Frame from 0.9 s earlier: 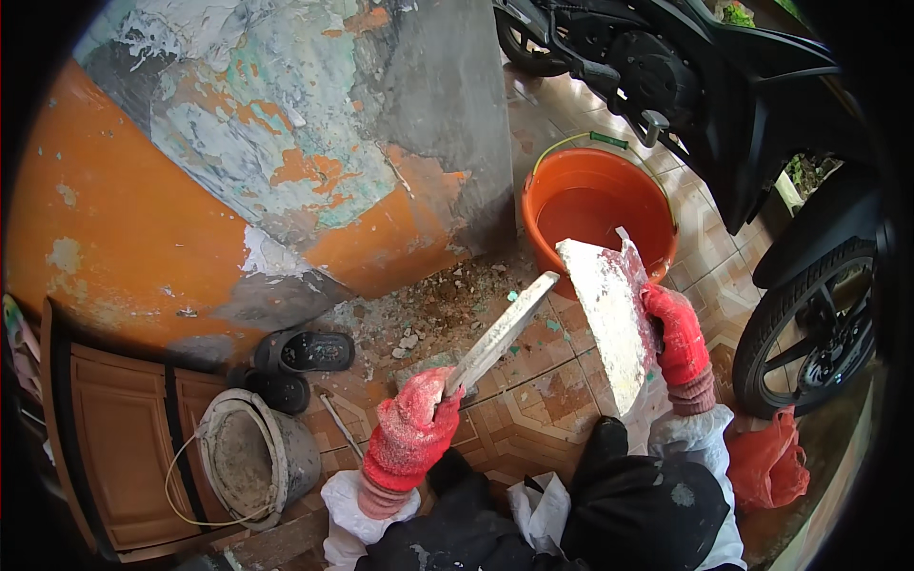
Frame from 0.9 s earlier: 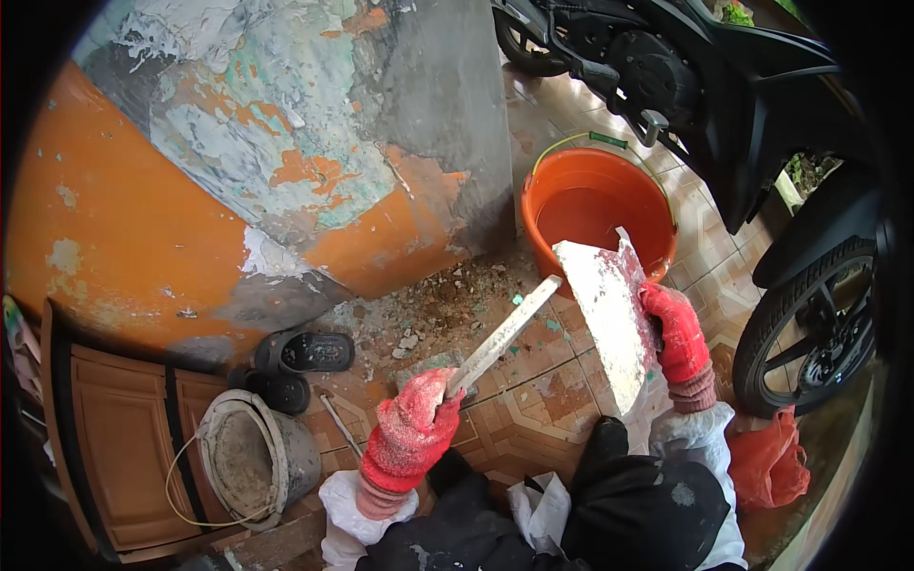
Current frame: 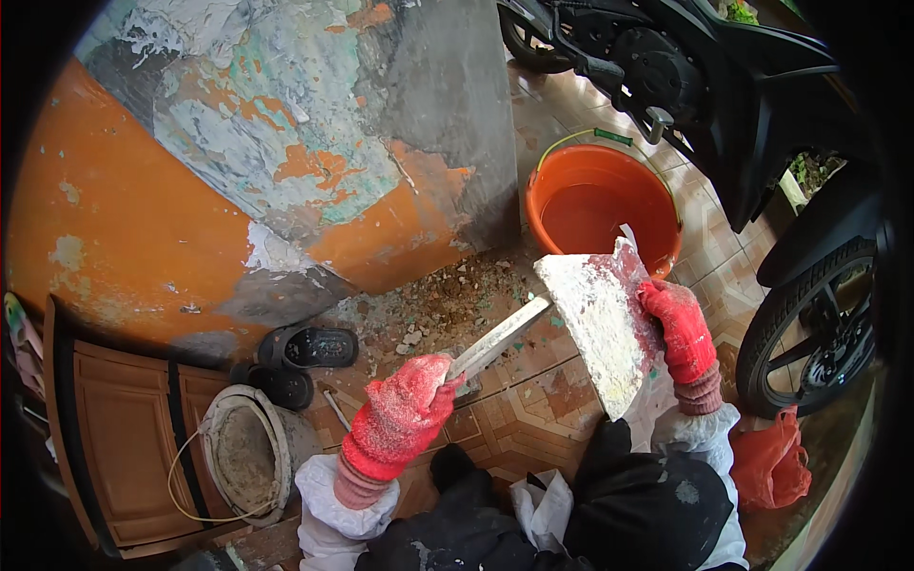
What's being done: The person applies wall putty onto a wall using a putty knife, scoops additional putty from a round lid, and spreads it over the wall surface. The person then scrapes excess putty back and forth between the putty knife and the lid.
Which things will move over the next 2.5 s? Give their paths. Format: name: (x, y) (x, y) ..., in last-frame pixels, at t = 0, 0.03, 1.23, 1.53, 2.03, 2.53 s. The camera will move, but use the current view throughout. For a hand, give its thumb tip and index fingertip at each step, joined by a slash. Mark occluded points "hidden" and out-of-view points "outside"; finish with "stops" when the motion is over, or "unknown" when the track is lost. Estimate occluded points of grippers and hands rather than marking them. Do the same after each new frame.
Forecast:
round white plastic lid: (500, 337) (501, 336) (496, 353) (498, 367) (502, 371) (518, 383)
wide putty-covered putty knife: (606, 320) (605, 322) (580, 343) (546, 352) (569, 355) (585, 374)
left hand: (448, 386)/(449, 366) (448, 385)/(450, 365) (442, 354)/(443, 352) (451, 362)/(450, 361) (461, 371)/(458, 358) (501, 346)/(496, 344)
right hand: (647, 295)/(630, 306) (646, 294)/(630, 305) (620, 318)/(615, 338) (585, 326)/(583, 341) (608, 332)/(607, 347) (616, 357)/(614, 362)

